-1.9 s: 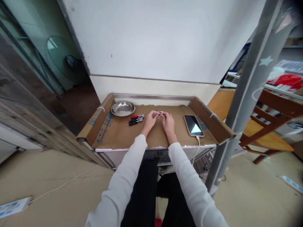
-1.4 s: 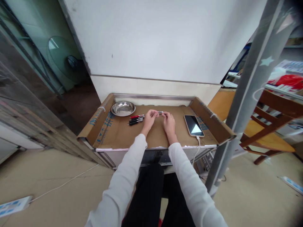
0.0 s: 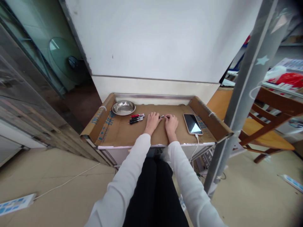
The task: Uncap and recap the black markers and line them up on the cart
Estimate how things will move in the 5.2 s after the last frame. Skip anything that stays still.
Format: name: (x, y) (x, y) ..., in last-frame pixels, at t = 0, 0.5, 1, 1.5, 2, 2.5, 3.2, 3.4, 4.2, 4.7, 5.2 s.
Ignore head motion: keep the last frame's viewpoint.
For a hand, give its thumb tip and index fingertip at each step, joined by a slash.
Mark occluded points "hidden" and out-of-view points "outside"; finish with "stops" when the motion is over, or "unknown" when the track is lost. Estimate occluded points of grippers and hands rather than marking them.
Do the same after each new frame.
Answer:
black marker: (160, 117) (158, 117) (155, 117) (141, 121) (136, 118) stops
black marker: (136, 119) (136, 119) (136, 119) (136, 119) (136, 119) (139, 119) (154, 115) (155, 111) (151, 110) (150, 109) (155, 112)
left hand: (161, 119)/(160, 118) (158, 118)/(159, 118) (157, 118)/(159, 116) (143, 123)/(146, 122) (157, 128)/(159, 126) (144, 124)/(143, 118) (154, 116)/(156, 115) (156, 111)/(153, 105) (146, 106)/(146, 104) (150, 109)/(151, 107) (150, 115)/(154, 115)
right hand: (167, 116)/(166, 117) (167, 116)/(164, 116) (160, 120)/(158, 109) (163, 120)/(163, 110) (163, 120)/(157, 120) (162, 120)/(157, 121) (158, 110)/(156, 112) (159, 111)/(158, 111) (158, 112)/(157, 112) (167, 111)/(166, 110) (162, 116)/(161, 116)

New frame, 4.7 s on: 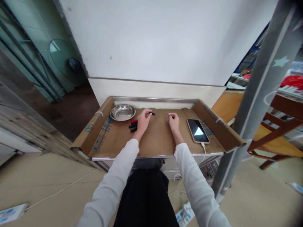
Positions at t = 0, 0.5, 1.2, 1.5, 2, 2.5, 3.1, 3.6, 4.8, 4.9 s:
black marker: (151, 113) (157, 117) (156, 119) (155, 119) (158, 119) stops
left hand: (151, 114)/(152, 112) (151, 120)/(156, 120) (152, 119)/(154, 119) (151, 120)/(154, 119) (157, 124)/(162, 122) (163, 127)/(167, 128) (163, 127)/(165, 128) (161, 128)/(165, 128) (154, 122)/(156, 122) (154, 121)/(155, 121)
right hand: (170, 116)/(168, 115) (164, 121)/(163, 121) (161, 120)/(160, 119) (156, 122)/(156, 122) (171, 116)/(167, 114) (168, 119)/(165, 118) (161, 118)/(161, 123) (162, 118)/(161, 123) (163, 122)/(160, 120) (163, 121)/(161, 120)

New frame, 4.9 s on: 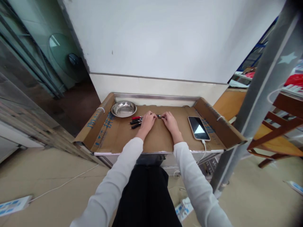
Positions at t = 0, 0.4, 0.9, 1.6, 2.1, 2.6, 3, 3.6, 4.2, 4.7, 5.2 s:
black marker: (137, 126) (137, 126) (138, 126) (162, 115) (155, 111) (158, 121) (157, 121) stops
left hand: (155, 118)/(157, 118) (151, 118)/(153, 117) (139, 128)/(137, 127) (162, 114)/(163, 109) (149, 110)/(147, 106) (154, 123)/(158, 122) (152, 121)/(156, 120) (155, 122)/(159, 120) (156, 121)/(156, 121) (151, 118)/(153, 117) (138, 126)/(138, 123)
right hand: (164, 118)/(162, 117) (158, 118)/(157, 119) (156, 118)/(154, 119) (161, 113)/(161, 116) (166, 113)/(165, 112) (165, 116)/(162, 113) (159, 124)/(158, 114) (166, 122)/(165, 120) (162, 121)/(160, 120) stops

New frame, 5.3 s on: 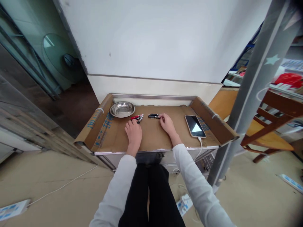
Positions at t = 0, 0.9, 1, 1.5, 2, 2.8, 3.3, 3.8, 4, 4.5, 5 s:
black marker: (137, 122) (157, 117) (157, 116) (151, 113) (156, 120) stops
left hand: (137, 125)/(136, 123) (156, 117)/(157, 110) (154, 115)/(154, 109) (144, 112)/(143, 110) (154, 121)/(155, 119) (160, 122)/(160, 121) (158, 121)/(159, 117) (155, 123)/(155, 123) (154, 122)/(154, 122) (149, 118)/(150, 118) (142, 120)/(140, 118)
right hand: (162, 119)/(159, 118) (159, 117)/(156, 118) (159, 117)/(157, 116) (160, 116)/(159, 116) (165, 115)/(165, 113) (160, 117)/(157, 114) (162, 116)/(160, 112) (161, 124)/(156, 116) (161, 123)/(160, 116) (163, 121)/(160, 118) (156, 122)/(156, 122)

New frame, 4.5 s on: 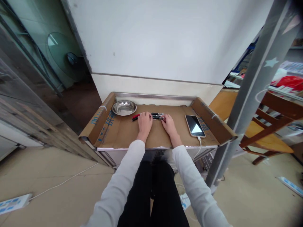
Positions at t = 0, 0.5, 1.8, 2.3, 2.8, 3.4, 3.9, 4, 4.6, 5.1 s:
black marker: (135, 119) (141, 118) (155, 116) (152, 115) (154, 125) (155, 121) (156, 124) (156, 122) (157, 118) (157, 118)
left hand: (150, 117)/(151, 117) (143, 119)/(142, 116) (155, 115)/(154, 112) (146, 111)/(144, 110) (151, 126)/(150, 125) (152, 120)/(153, 119) (155, 127)/(156, 126) (155, 125)/(155, 125) (155, 121)/(155, 120) (155, 121)/(157, 121)
right hand: (163, 120)/(161, 118) (157, 121)/(157, 121) (159, 117)/(156, 117) (161, 116)/(160, 114) (163, 115)/(164, 113) (158, 125)/(155, 125) (163, 125)/(162, 124) (162, 124)/(161, 125) (163, 120)/(160, 119) (163, 120)/(160, 119)

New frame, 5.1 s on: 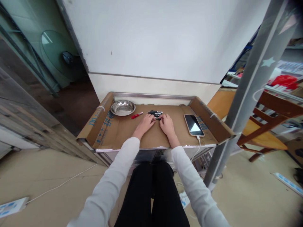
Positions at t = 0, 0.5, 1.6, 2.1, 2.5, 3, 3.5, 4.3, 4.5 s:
red marker: (137, 115) (137, 115) (140, 115) (157, 120) (158, 121) (156, 118) (158, 122) stops
left hand: (154, 121)/(156, 121) (152, 120)/(154, 121) (141, 116)/(139, 116) (159, 122)/(159, 119) (158, 121)/(162, 116) (151, 114)/(151, 114) (157, 124)/(156, 122) (150, 123)/(154, 120) (155, 124)/(156, 122)
right hand: (162, 120)/(159, 118) (162, 120)/(160, 120) (161, 120)/(157, 119) (160, 116)/(158, 117) (160, 117)/(159, 117) (160, 117)/(159, 117) (167, 115)/(169, 114) (160, 125)/(156, 121) (162, 127)/(157, 120)

